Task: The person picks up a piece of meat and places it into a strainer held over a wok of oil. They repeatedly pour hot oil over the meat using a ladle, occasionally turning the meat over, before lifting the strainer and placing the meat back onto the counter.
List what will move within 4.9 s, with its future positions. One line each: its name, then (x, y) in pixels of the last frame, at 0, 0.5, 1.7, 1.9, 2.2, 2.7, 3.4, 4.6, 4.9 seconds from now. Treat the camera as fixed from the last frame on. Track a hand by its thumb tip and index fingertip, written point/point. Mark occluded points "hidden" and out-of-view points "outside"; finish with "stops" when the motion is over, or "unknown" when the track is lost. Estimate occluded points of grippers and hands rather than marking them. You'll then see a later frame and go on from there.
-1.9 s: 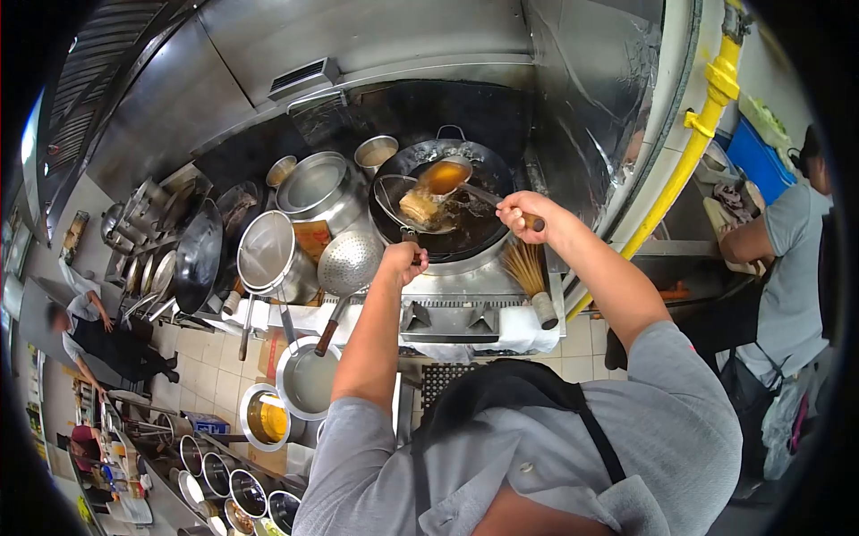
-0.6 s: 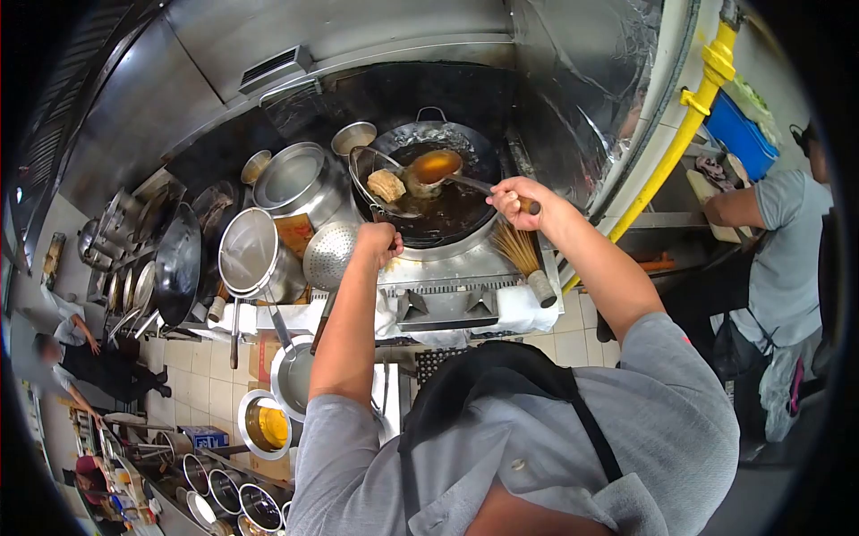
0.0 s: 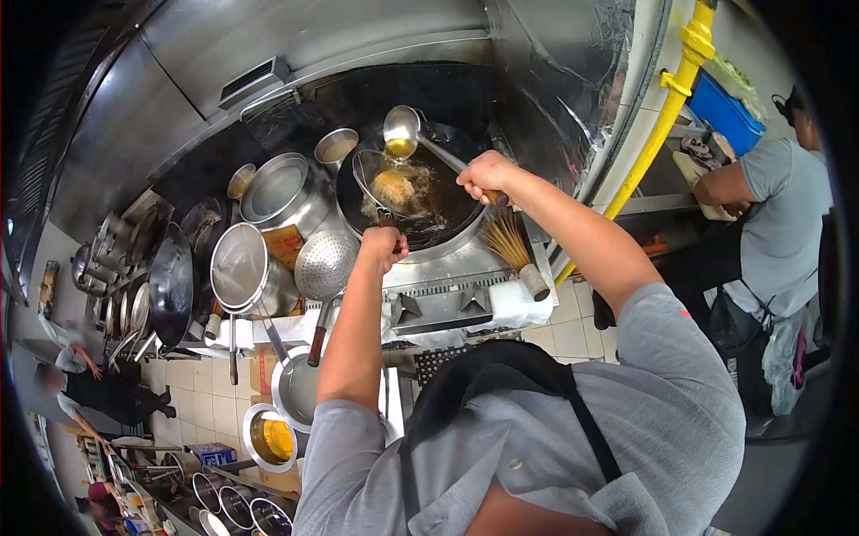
long-handled steel ladle: (438, 151) (461, 189) (460, 160) (463, 190) (452, 180) (433, 151) (464, 192) (467, 172) (462, 184)
wire mesh skimmer with wooden handle: (388, 194) (362, 196) (364, 194) (360, 196) (372, 199) (382, 197) (372, 197) stops
golden chunk of meat: (392, 188) (362, 188) (369, 190) (361, 190) (375, 193) (383, 189) (372, 190) (371, 189) (375, 195)
left hand: (400, 235)/(400, 233) (378, 239)/(378, 236) (382, 240)/(384, 241) (379, 239)/(383, 240) (390, 240)/(391, 240) (397, 237)/(398, 236) (387, 239)/(390, 240) stops
right hand: (460, 177)/(468, 184) (483, 198)/(486, 201) (490, 196)/(494, 197) (483, 209)/(486, 217) (478, 185)/(489, 188) (456, 175)/(463, 178) (481, 203)/(492, 202) (491, 211)/(494, 212) (486, 191)/(498, 191)

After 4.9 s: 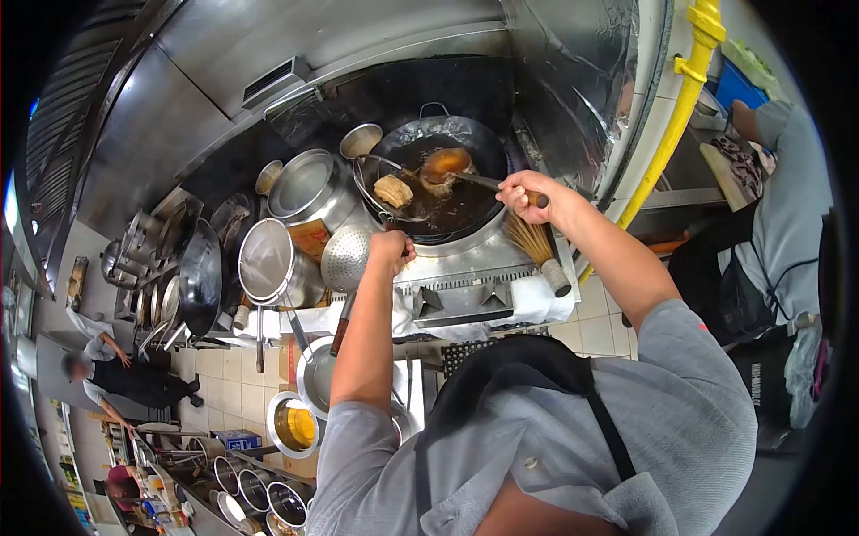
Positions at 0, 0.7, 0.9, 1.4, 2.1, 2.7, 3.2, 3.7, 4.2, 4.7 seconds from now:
long-handled steel ladle: (478, 180) (456, 141) (469, 146) (483, 183) (465, 148) (455, 157) (442, 154) (486, 185) (472, 161) (474, 149)
wire mesh skimmer with wooden handle: (392, 197) (411, 189) (401, 192) (386, 194) (412, 197) (411, 199) (411, 199) (384, 182) (424, 195) (432, 197)
golden chunk of meat: (393, 192) (413, 181) (405, 183) (386, 185) (416, 189) (414, 188) (414, 186) (383, 174) (426, 186) (431, 185)
left hand: (404, 236)/(407, 234) (423, 228)/(423, 226) (413, 234)/(413, 234) (398, 240)/(399, 237) (414, 236)/(417, 234) (412, 237)/(415, 235) (412, 235)/(413, 233) (403, 227)/(402, 225) (432, 236)/(433, 235) (446, 234)/(449, 234)
right hand: (503, 186)/(514, 186) (485, 172)/(491, 178) (503, 185)/(508, 182) (506, 190)/(512, 194) (493, 161)/(504, 161) (487, 174)/(498, 174) (478, 186)/(484, 190) (511, 206)/(513, 214) (511, 173)/(513, 177) (513, 166)/(521, 166)

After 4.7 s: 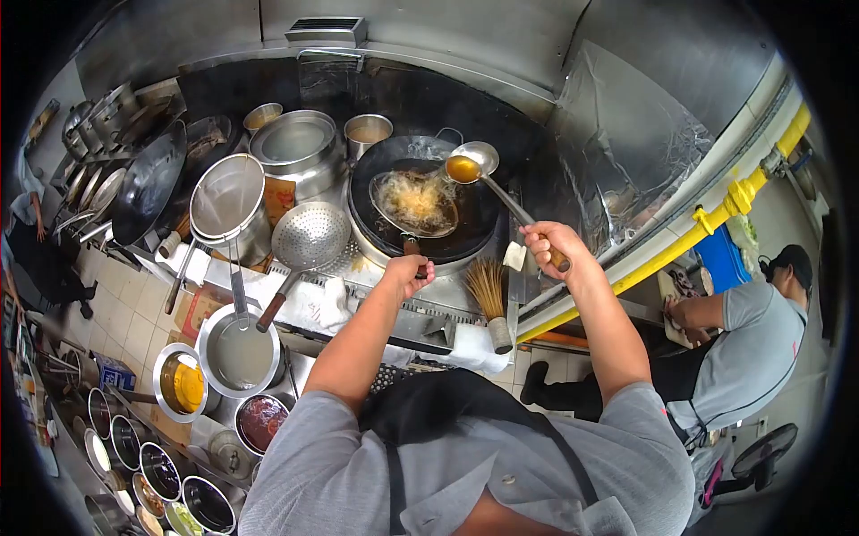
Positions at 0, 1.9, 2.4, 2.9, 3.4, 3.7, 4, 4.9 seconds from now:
long-handled steel ladle: (503, 196) (496, 194) (486, 184) (522, 177) (496, 216) (492, 216) (492, 201) (491, 193)
wire mesh skimmer with wooden handle: (413, 214) (423, 211) (423, 211) (423, 211) (389, 201) (391, 208) (399, 211) (398, 206)
left hand: (425, 257)/(428, 258) (411, 315)/(412, 328) (448, 387)/(451, 374) (463, 236)/(477, 253) (404, 239)/(402, 241) (397, 250)/(399, 253) (398, 249)/(401, 251) (387, 244)/(387, 248)
right hand: (529, 227)/(536, 231) (524, 223)/(532, 227) (521, 218)/(528, 222) (540, 226)/(542, 226) (500, 256)/(504, 262) (497, 245)/(504, 251) (499, 241)/(507, 250) (501, 244)/(502, 242)

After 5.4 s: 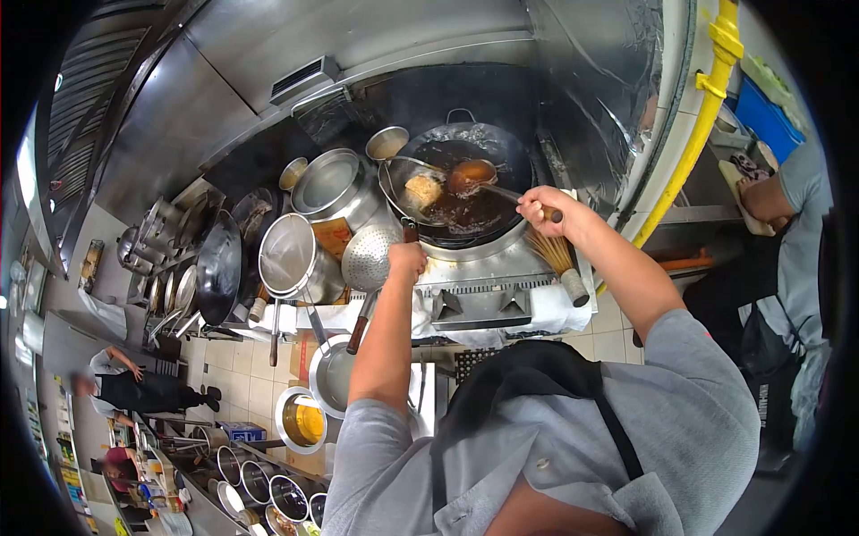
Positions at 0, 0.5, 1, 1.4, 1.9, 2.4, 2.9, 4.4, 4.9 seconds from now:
long-handled steel ladle: (503, 192) (468, 168) (500, 155) (503, 191) (478, 152) (510, 163) (499, 176) (490, 174) (470, 148)
wire mesh skimmer with wooden handle: (413, 200) (418, 202) (415, 201) (425, 201) (434, 194) (421, 195) (421, 188) (429, 207) (425, 211)
left hand: (420, 244)/(422, 250) (429, 246)/(430, 250) (422, 254)/(423, 259) (438, 244)/(440, 248) (434, 241)/(434, 245) (423, 242)/(420, 250) (425, 238)/(422, 247) (431, 244)/(436, 246) (438, 244)/(441, 243)
right hand: (521, 200)/(532, 200) (484, 184)/(493, 185) (526, 200)/(531, 199) (529, 198)/(529, 205) (502, 176)/(508, 180) (535, 201)/(539, 200) (522, 186)/(528, 190) (522, 196)/(527, 198) (516, 189)/(523, 187)

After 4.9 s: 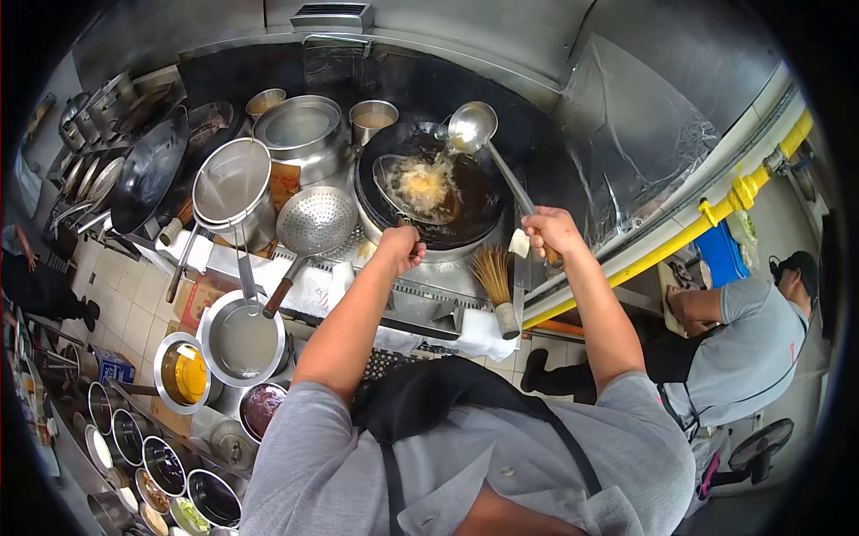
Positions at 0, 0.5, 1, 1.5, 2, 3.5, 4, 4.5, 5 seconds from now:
long-handled steel ladle: (502, 163) (493, 220) (509, 187) (516, 162) (506, 155) (494, 185) (513, 161) (510, 165) (502, 197)
left hand: (417, 236)/(419, 236) (411, 233)/(412, 234) (417, 234)/(404, 234) (357, 383)/(344, 385) (394, 366)/(383, 372) (394, 233)/(396, 238) (366, 253)/(346, 245) (338, 250)/(315, 239) (375, 219)/(376, 231)
right hand: (525, 218)/(532, 220) (514, 251)/(515, 255) (539, 218)/(536, 220) (550, 197)/(550, 200) (531, 190)/(536, 194) (516, 206)/(516, 210) (542, 190)/(546, 195) (538, 210)/(542, 211) (511, 241)/(517, 241)

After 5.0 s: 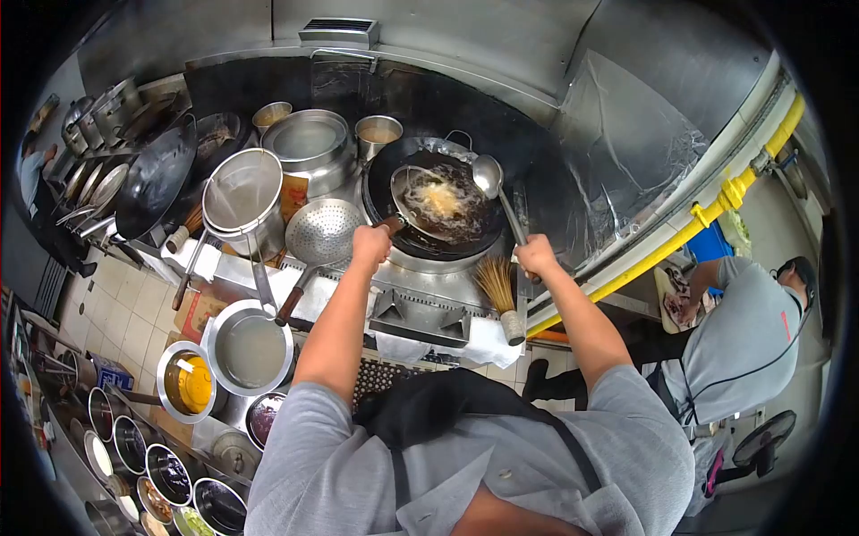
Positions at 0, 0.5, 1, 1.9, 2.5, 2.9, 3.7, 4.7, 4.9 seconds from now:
long-handled steel ladle: (507, 208) (488, 212) (512, 195) (499, 224) (490, 216) (510, 210) (511, 180) (484, 202) (487, 180)
wire mesh skimmer with wooden handle: (424, 209) (419, 213) (426, 207) (452, 192) (431, 169) (433, 163) (414, 206) (396, 215) (396, 215)
left hand: (388, 228)/(389, 240) (383, 231)/(385, 248) (347, 228)/(313, 220) (436, 231)/(435, 229) (398, 225)/(393, 223) (366, 222)/(364, 206) (352, 231)/(347, 212) (364, 350)/(359, 338) (361, 349)/(358, 335)
right hand: (517, 250)/(522, 249) (510, 231)/(508, 235) (535, 222)/(540, 227) (515, 247)/(524, 253) (509, 242)/(518, 248) (523, 246)/(525, 252) (533, 212)/(537, 216) (506, 221)/(504, 225) (516, 211)/(515, 214)

